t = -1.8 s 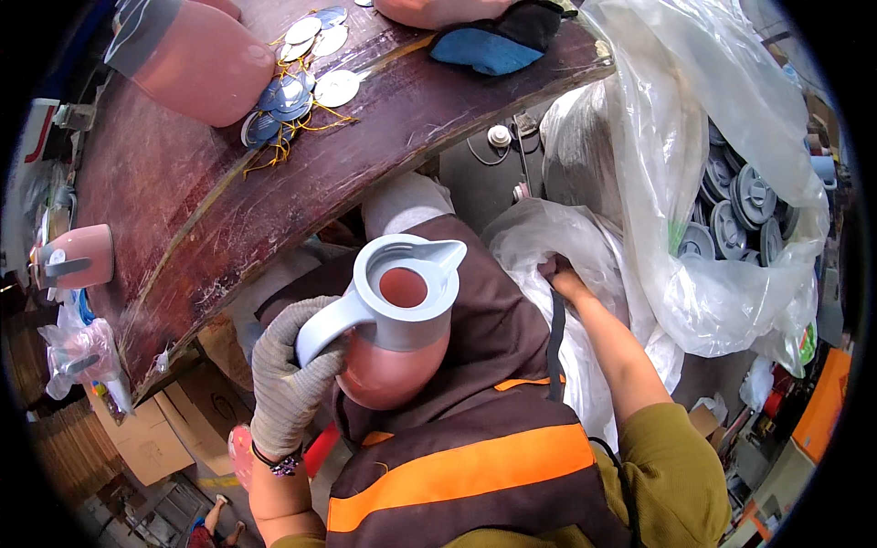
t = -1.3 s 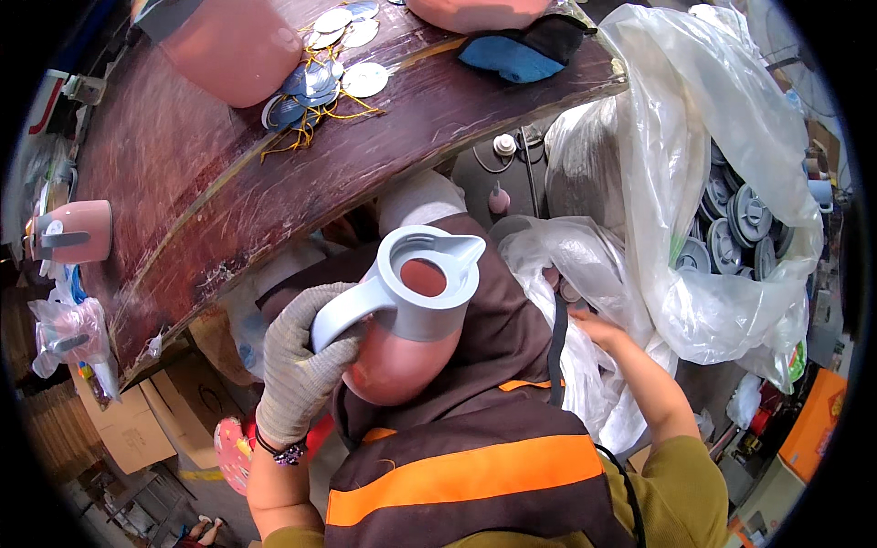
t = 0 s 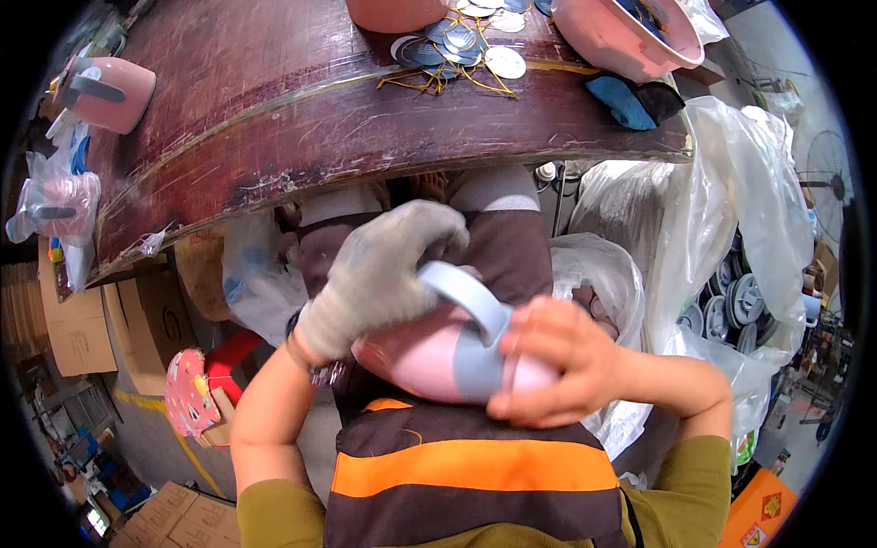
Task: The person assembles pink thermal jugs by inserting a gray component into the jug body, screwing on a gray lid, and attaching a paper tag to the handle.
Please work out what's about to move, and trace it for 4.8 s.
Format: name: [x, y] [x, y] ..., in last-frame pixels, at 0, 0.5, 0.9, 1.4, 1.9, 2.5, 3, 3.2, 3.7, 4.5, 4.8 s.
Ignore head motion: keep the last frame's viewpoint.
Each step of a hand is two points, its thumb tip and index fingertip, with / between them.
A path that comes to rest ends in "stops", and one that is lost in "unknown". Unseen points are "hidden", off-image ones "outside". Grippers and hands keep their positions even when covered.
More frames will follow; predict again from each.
pink thermal jug: [436, 353] [449, 298] [414, 370] [448, 286] [433, 301] [414, 269] [416, 278] [415, 281] [430, 296] [423, 294] [396, 311]
pink jug lid with gray lever: [532, 364] [561, 263] [485, 423] [536, 212] [521, 254] [340, 154] [372, 169] [359, 172] [368, 190] [342, 205] [298, 264]
round paper tag with yellow string: [504, 62] [504, 62] [504, 62] [504, 62] [504, 62] [554, 134] [466, 264] [484, 274] [486, 283] [326, 235] [244, 201]
left hand: [470, 291]/[469, 249] [510, 370]/[506, 322] [495, 285]/[493, 246] [520, 358]/[511, 325] [480, 385]/[482, 371] [396, 270]/[423, 257] [428, 290]/[438, 266] [404, 288]/[416, 275] [382, 313]/[397, 242] [321, 237]/[312, 217] [420, 340]/[412, 319]
right hand: [521, 410]/[501, 392] [549, 273]/[548, 224] [486, 450]/[460, 455] [519, 219]/[515, 185] [513, 321]/[483, 222] [552, 170]/[558, 122] [468, 271]/[442, 254] [488, 268]/[467, 262] [492, 280]/[495, 257] [493, 286]/[481, 294] [456, 326]/[454, 327]

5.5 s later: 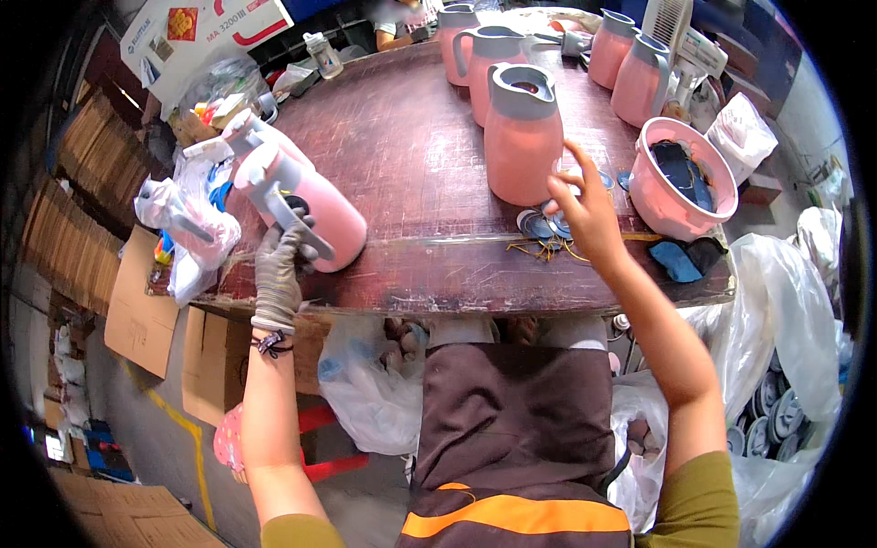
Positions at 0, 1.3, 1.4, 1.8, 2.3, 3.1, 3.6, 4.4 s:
pink thermal jug: [308, 212] [291, 198] stops
pink jug lid with gray lever: [256, 166] [245, 152] stops
pink thermal jug: [523, 141] [529, 298] [559, 325] [599, 410] [599, 406] [567, 407] [551, 427] [586, 381]
round gray jug base: hidden hidden hidden [722, 438] [689, 385] [604, 381] [600, 417] [625, 412]
left hand: [295, 228]/[300, 222] [406, 295]/[438, 292] [450, 327]/[461, 318] [512, 408]/[511, 386] [517, 419]/[511, 416] [525, 452]/[519, 434] [471, 480]/[467, 477] [478, 416]/[479, 385]
right hand: [552, 183]/[562, 146] [585, 304]/[569, 285] [621, 321]/[611, 303] [726, 429]/[738, 426] [723, 381]/[719, 375] [595, 424]/[597, 399] [606, 446]/[593, 419] [661, 378]/[647, 339]

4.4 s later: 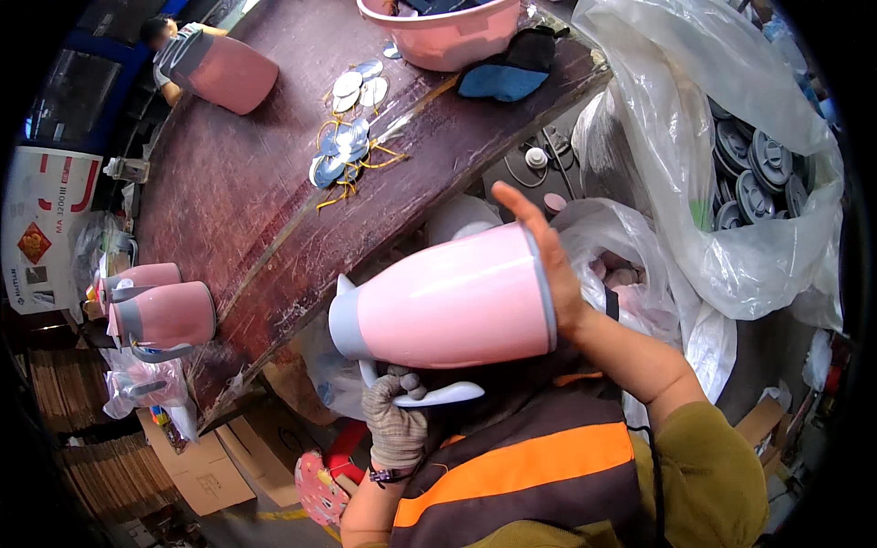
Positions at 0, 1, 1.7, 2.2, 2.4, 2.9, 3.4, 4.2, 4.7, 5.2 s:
pink thermal jug: [445, 301] [470, 330] [442, 340] [413, 399] [429, 342] [422, 376] [377, 349] [393, 332] [412, 342] [412, 342]
pink jug lid with gray lever: hidden hidden [509, 303] [437, 410] [484, 276] [441, 303] [372, 276] [357, 263] [365, 256] [365, 256]
round paper tag with yellow string: hidden hidden hidden hidden hidden hidden hidden [332, 108] [413, 324] [442, 298]
left hand: [399, 383]/[381, 354] [405, 374]/[397, 358] [487, 392]/[475, 363] [446, 306]/[446, 300] [505, 421]/[499, 394] [414, 358]/[415, 336] [473, 343]/[477, 328] [368, 337]/[395, 323] [364, 345]/[367, 341] [380, 346]/[362, 334]
right hand: [547, 235]/[512, 191] [594, 280]/[599, 263] [502, 351]/[481, 263] [486, 452]/[456, 449] [475, 291]/[455, 255] [502, 405]/[438, 355] [370, 295]/[352, 281] [348, 98]/[356, 102] [460, 314]/[464, 322] [399, 340]/[350, 313]

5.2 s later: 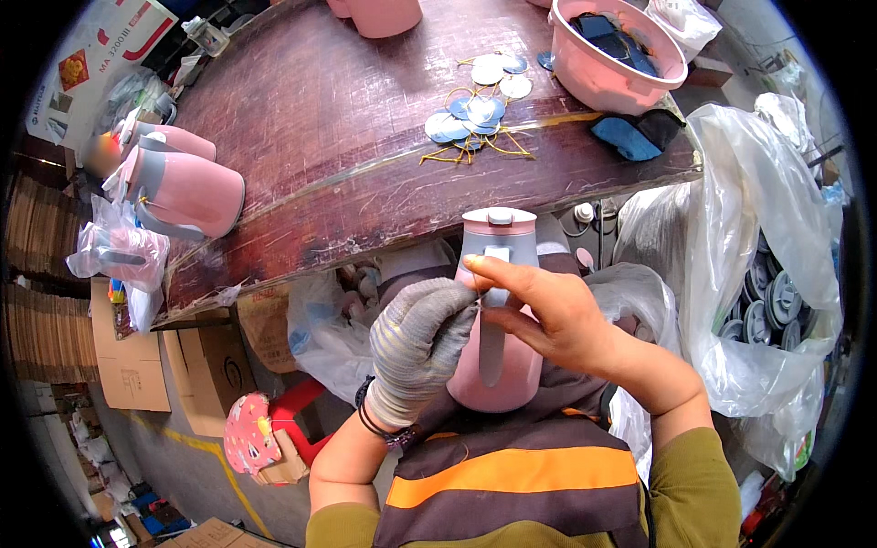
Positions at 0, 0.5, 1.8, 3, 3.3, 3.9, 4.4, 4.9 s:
pink thermal jug: [495, 322] [496, 330] [213, 127] stops
pink jug lid with gray lever: [499, 219] [489, 225] [161, 100] stops
round paper tag with yellow string: [491, 296] [464, 284] [151, 138] hidden hidden hidden hidden hidden
pink thermal jug: [384, 16] [384, 16] outside [504, 307] [539, 320] [523, 333] [516, 354] [513, 363]
round gray jug base: hidden hidden hidden [752, 327] [749, 257] [562, 291] [570, 326] [572, 345]
left hand: [469, 313]/[464, 294] [507, 339]/[509, 324] [241, 214]/[248, 212] [458, 326]/[451, 337] [499, 343]/[491, 352] [518, 398]/[513, 380] [457, 423]/[459, 416] [459, 411]/[469, 416]
right hand: [494, 315]/[471, 267] [481, 280]/[454, 235] outside [739, 330]/[748, 322] [753, 277]/[754, 272] [587, 346]/[589, 326] [574, 350]/[561, 301] [585, 371]/[569, 357]

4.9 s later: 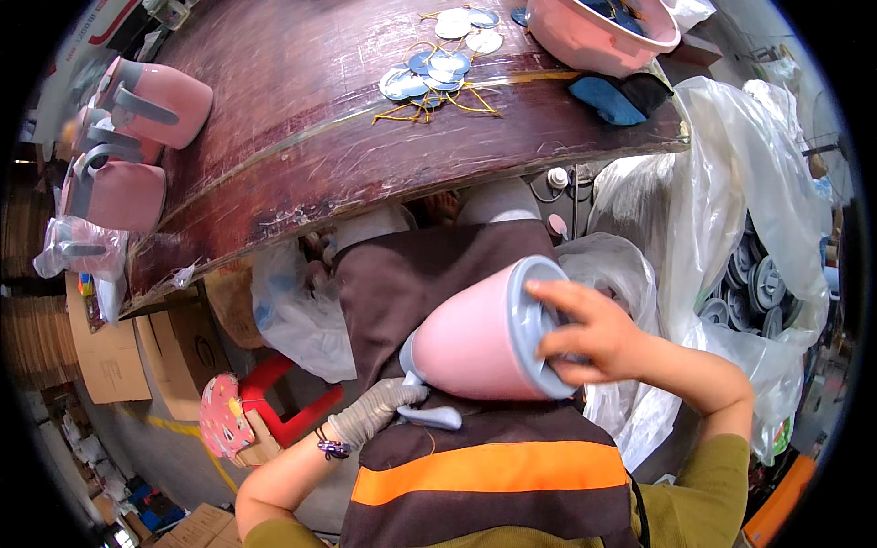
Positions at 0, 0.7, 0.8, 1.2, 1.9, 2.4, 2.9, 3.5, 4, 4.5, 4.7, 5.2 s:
pink thermal jug: [480, 340] [451, 340] [485, 319] [531, 312] [464, 335] [460, 332] [448, 319] [413, 360] [428, 282] [423, 246] [426, 247] [447, 272]
pink jug lid with gray lever: hidden hidden hidden [620, 269] [550, 314] [544, 273] [510, 259] [467, 382] [415, 195] [400, 152] [405, 151] [429, 161]
round paper tag with yellow string: hidden hidden hidden hidden hidden hidden hidden hidden hidden [491, 27] [493, 23] [450, 245]
left hand: [425, 389]/[435, 394] [342, 336]/[328, 302] [398, 336]/[400, 299] [491, 346]/[487, 310] [460, 329]/[458, 314] [436, 364]/[438, 348] [430, 270]/[423, 241] [443, 268]/[444, 252] [456, 341]/[476, 323] [448, 266]/[459, 248] [430, 245]/[452, 236] [427, 258]/[431, 245]
right hand: [558, 354]/[541, 339] [594, 289]/[598, 284] [578, 317]/[590, 300] [620, 289]/[619, 233] [536, 348]/[535, 263] [553, 347]/[518, 253] [531, 335]/[524, 228] [496, 448]/[443, 369] [463, 69]/[454, 68] [483, 29]/[505, 24] [484, 13]/[498, 12] [494, 229]/[485, 229]

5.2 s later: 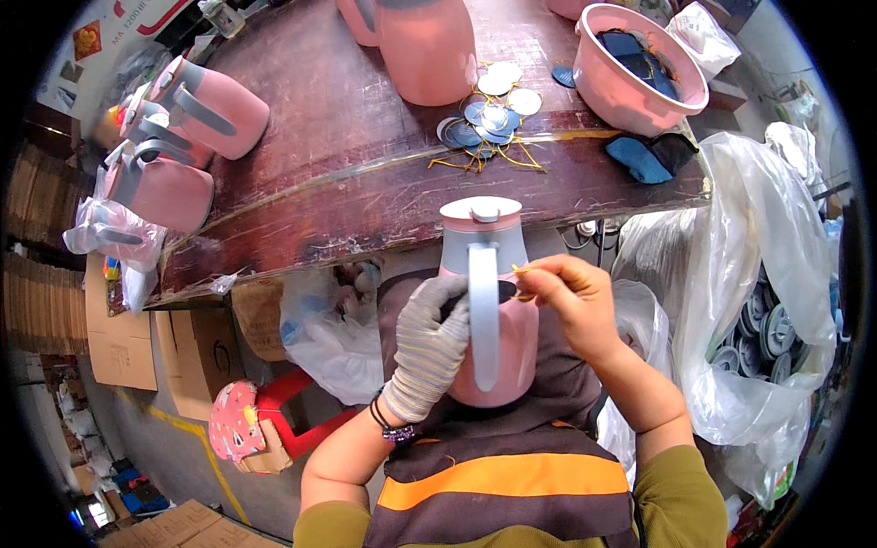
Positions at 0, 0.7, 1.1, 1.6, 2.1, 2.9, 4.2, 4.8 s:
pink thermal jug: [488, 312] [485, 321] [480, 321] [338, 246] [209, 155] stops
pink jug lid with gray lever: [481, 212] [481, 217] [481, 224] [276, 154] [149, 128] stops
round paper tag with yellow string: [499, 290] [495, 328] [492, 279] [272, 270] [175, 163] [175, 163] hidden hidden
pink thermal jug: [428, 48] [428, 48] [428, 48] [428, 48] [421, 35] [414, 227] [519, 323] [520, 344]
round gray jug base: hidden hidden hidden hidden hidden hidden [590, 286] [562, 313]
left hand: [471, 299]/[474, 287] [469, 329]/[465, 306] [519, 354]/[517, 333] [318, 328]/[307, 298] [236, 201]/[224, 208] [338, 270]/[355, 269] [487, 379]/[478, 371] [494, 406]/[482, 384]
right hand: [532, 278]/[524, 277] [490, 345]/[480, 285] [482, 300]/[475, 245] [503, 174]/[492, 163] [424, 26]/[427, 5] [714, 238]/[720, 220] [592, 349]/[599, 312] [584, 365]/[569, 342]

